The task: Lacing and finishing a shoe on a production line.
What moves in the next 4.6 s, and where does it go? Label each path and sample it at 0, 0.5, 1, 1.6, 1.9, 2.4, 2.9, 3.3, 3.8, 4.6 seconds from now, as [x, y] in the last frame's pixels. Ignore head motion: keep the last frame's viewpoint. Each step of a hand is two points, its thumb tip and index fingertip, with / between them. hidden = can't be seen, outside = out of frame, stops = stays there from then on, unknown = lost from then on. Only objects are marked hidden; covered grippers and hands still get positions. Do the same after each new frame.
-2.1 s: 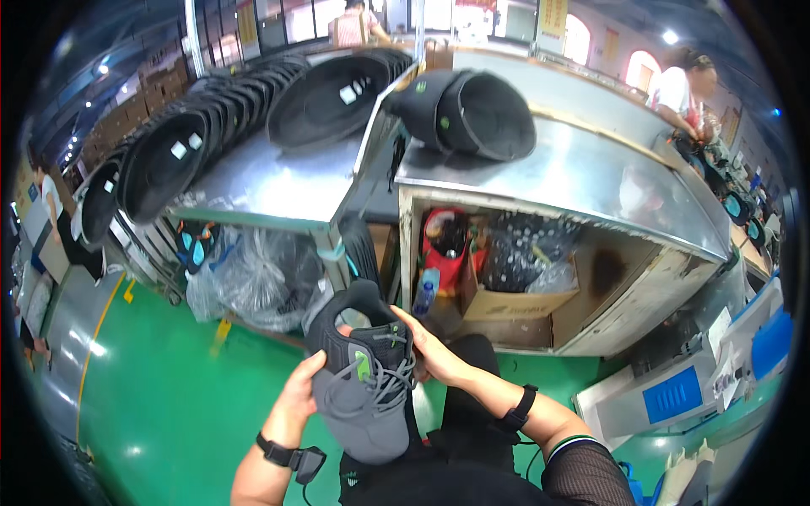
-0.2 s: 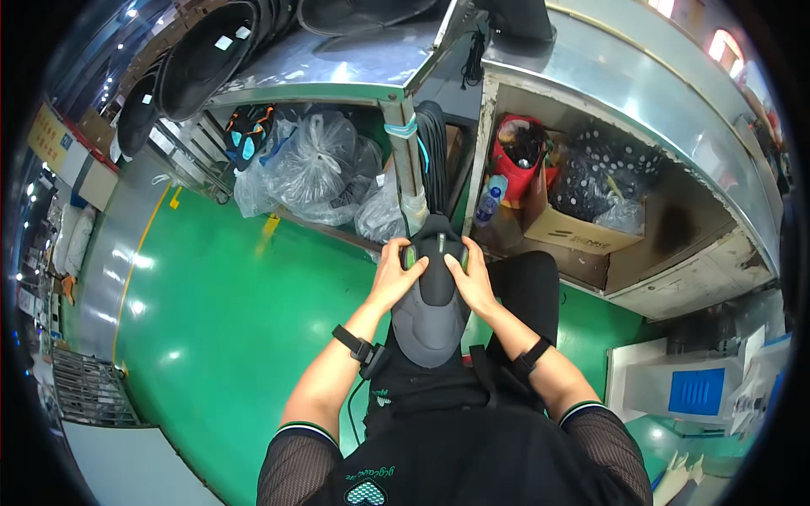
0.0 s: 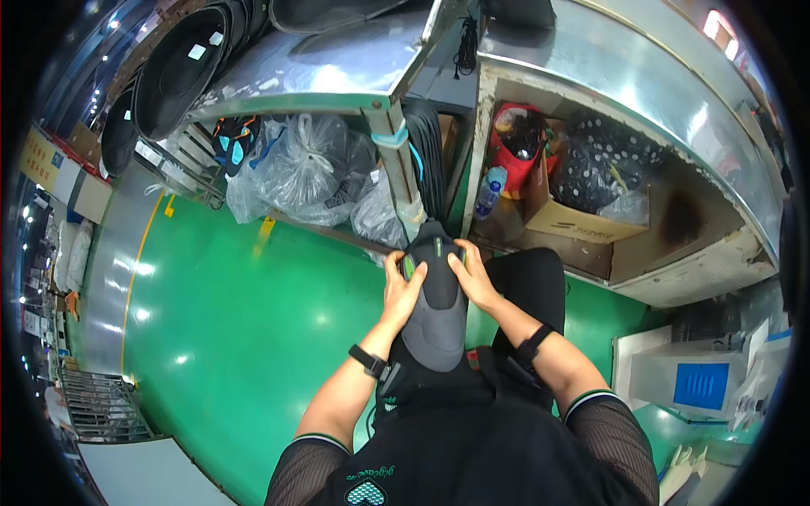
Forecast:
grey shoelace: hidden [446, 167] [415, 289] [505, 364] [504, 384] [456, 381] [455, 381] [455, 380] [467, 376] [464, 375]
left hand: [423, 265]/[402, 252] [424, 269]/[401, 248] [232, 238]/[239, 235] [239, 367]/[242, 367] [235, 352]/[242, 347] [409, 297]/[410, 296] [414, 310]/[412, 305] [414, 308]/[411, 310] [412, 310]/[415, 297] [424, 291]/[420, 291]
right hand: [449, 255]/[460, 237] [453, 170]/[455, 169] [558, 307]/[548, 301] [676, 270]/[675, 266] [699, 301]/[697, 297] [476, 298]/[470, 294] [461, 306]/[465, 307] [465, 309]/[463, 306] [463, 308]/[457, 293] [459, 281]/[455, 286]

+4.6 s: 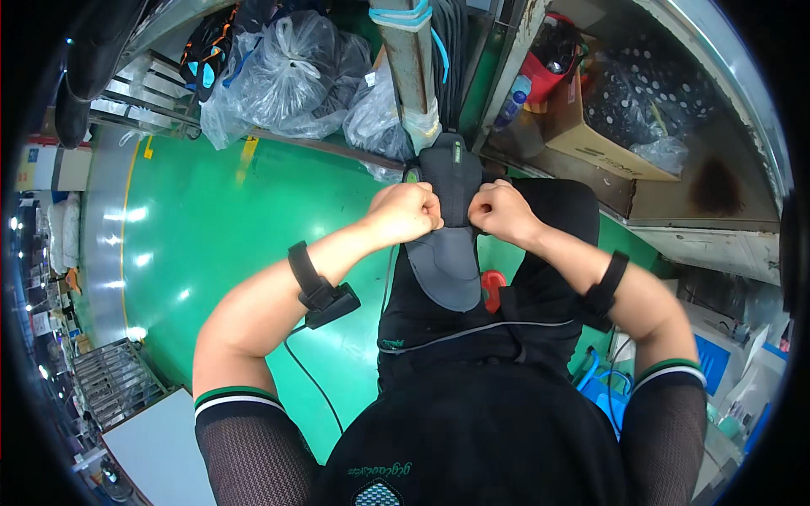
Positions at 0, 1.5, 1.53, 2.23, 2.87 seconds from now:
grey shoelace: [481, 328] [464, 331] [465, 331] [472, 332] hidden
left hand: [436, 225]/[431, 224] [409, 226]/[406, 227] [408, 226]/[406, 227] [383, 210]/[380, 195] [472, 330]/[473, 292]
right hand: [478, 212]/[472, 217] [447, 228]/[442, 232] [447, 227]/[441, 232] [430, 230]/[424, 223] [483, 206]/[481, 210]

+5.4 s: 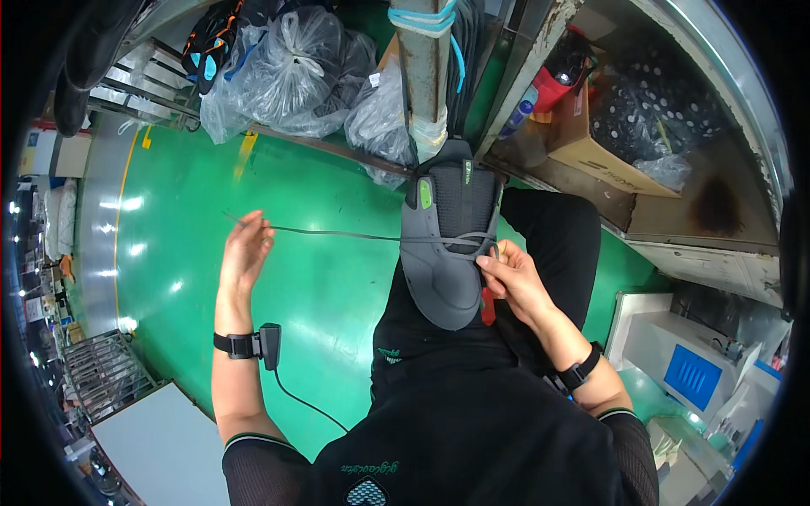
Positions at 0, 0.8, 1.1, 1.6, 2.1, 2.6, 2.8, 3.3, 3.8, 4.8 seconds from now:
grey shoelace: [451, 240] [446, 245] [445, 244] [443, 244] [446, 246] [447, 245] [450, 245] [472, 259] [445, 240] [447, 243]
left hand: [257, 220]/[263, 214] [267, 228]/[273, 218] [410, 234]/[409, 230] [407, 238]/[404, 238] [421, 234]/[411, 235] [425, 242]/[416, 232] [446, 218]/[438, 219] [466, 261]/[459, 206] [178, 247]/[178, 239] [405, 228]/[403, 229]
right hand: [482, 261]/[492, 264] [506, 223]/[504, 215] [483, 245]/[479, 250] [485, 243]/[486, 239] [490, 241]/[488, 220] [476, 239]/[485, 236] [468, 238]/[471, 237] [498, 233]/[482, 237] [675, 245]/[670, 249] [487, 230]/[493, 231]

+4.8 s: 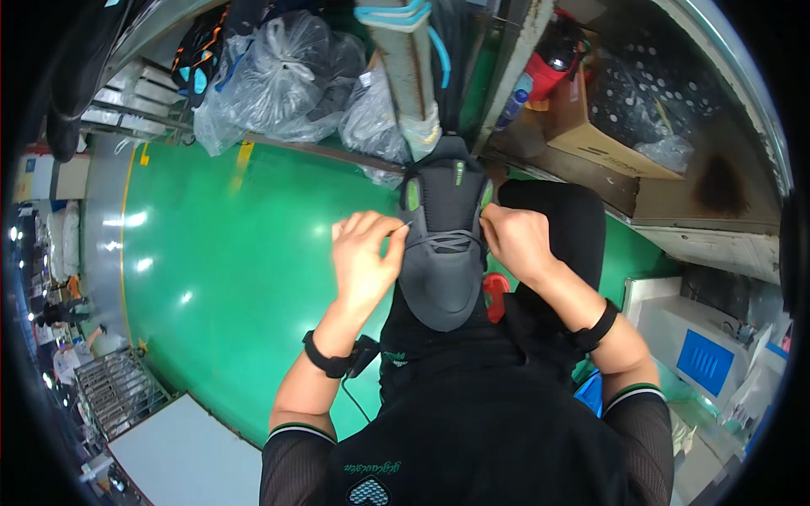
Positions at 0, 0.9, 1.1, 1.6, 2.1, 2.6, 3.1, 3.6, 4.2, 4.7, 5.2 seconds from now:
grey shoelace: [447, 242] [448, 244] [452, 241] [447, 246] [459, 244] [461, 242] [463, 243] [467, 242] [451, 241] [451, 238] [453, 227]
left hand: [403, 229]/[401, 231] [416, 220]/[420, 210] [410, 230]/[411, 217] [446, 202]/[451, 199] [438, 212]/[433, 209] [435, 216]/[439, 208] [438, 214]/[438, 208] [454, 221]/[456, 212] [438, 212]/[436, 204] [447, 216]/[440, 210] [202, 213]/[204, 224]
right hand: [488, 226]/[494, 226] [491, 226]/[493, 218] [487, 228]/[494, 220] [448, 335]/[453, 332] [491, 253]/[478, 255] [509, 227]/[495, 226] [503, 231]/[502, 227] [491, 227]/[494, 228] [466, 212]/[467, 207] [467, 209]/[464, 191] [690, 221]/[687, 207]

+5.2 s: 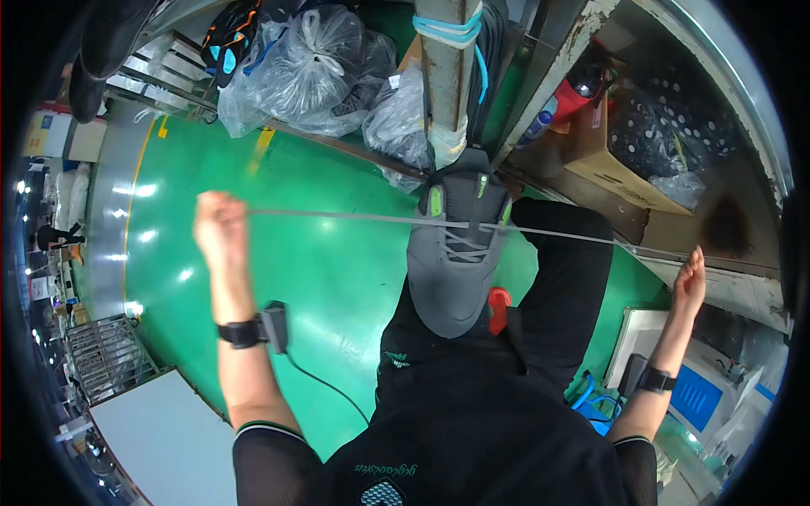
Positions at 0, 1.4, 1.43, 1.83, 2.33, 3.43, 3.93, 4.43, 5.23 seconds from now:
left hand: [217, 197]/[218, 208] [443, 257]/[432, 253] [444, 255]/[433, 250] [420, 252]/[423, 235] [229, 220]/[231, 213] [416, 238]/[425, 225] [417, 210]/[419, 202] [419, 210]/[414, 210] [421, 221]/[426, 209]
right hand: [689, 252]/[688, 239] [481, 245]/[491, 239] [483, 248]/[493, 242] [505, 253]/[512, 250] [520, 239]/[521, 225] [654, 263]/[648, 255] [500, 231]/[500, 231] [509, 223]/[505, 210] [505, 231]/[506, 217]

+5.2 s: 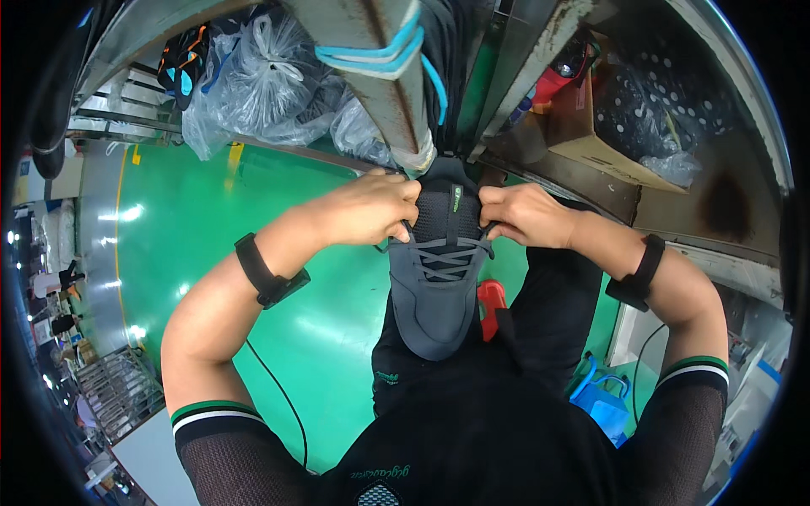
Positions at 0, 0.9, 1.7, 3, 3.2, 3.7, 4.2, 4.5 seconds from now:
grey shoelace: [445, 259] [438, 278] [441, 250] [440, 255] [444, 257] [436, 258] [469, 254] hidden
left hand: [400, 239]/[405, 225] [428, 222]/[434, 209] [391, 205]/[392, 202] [393, 218]/[404, 211] [392, 224]/[401, 212] [400, 232]/[405, 207] [379, 225]/[394, 203] outside/[46, 245]
right hand: [493, 240]/[494, 225] [437, 258]/[434, 262] [500, 223]/[501, 222] [473, 227]/[474, 225] [448, 225]/[448, 227] [418, 212]/[416, 209] [517, 220]/[495, 188] unknown

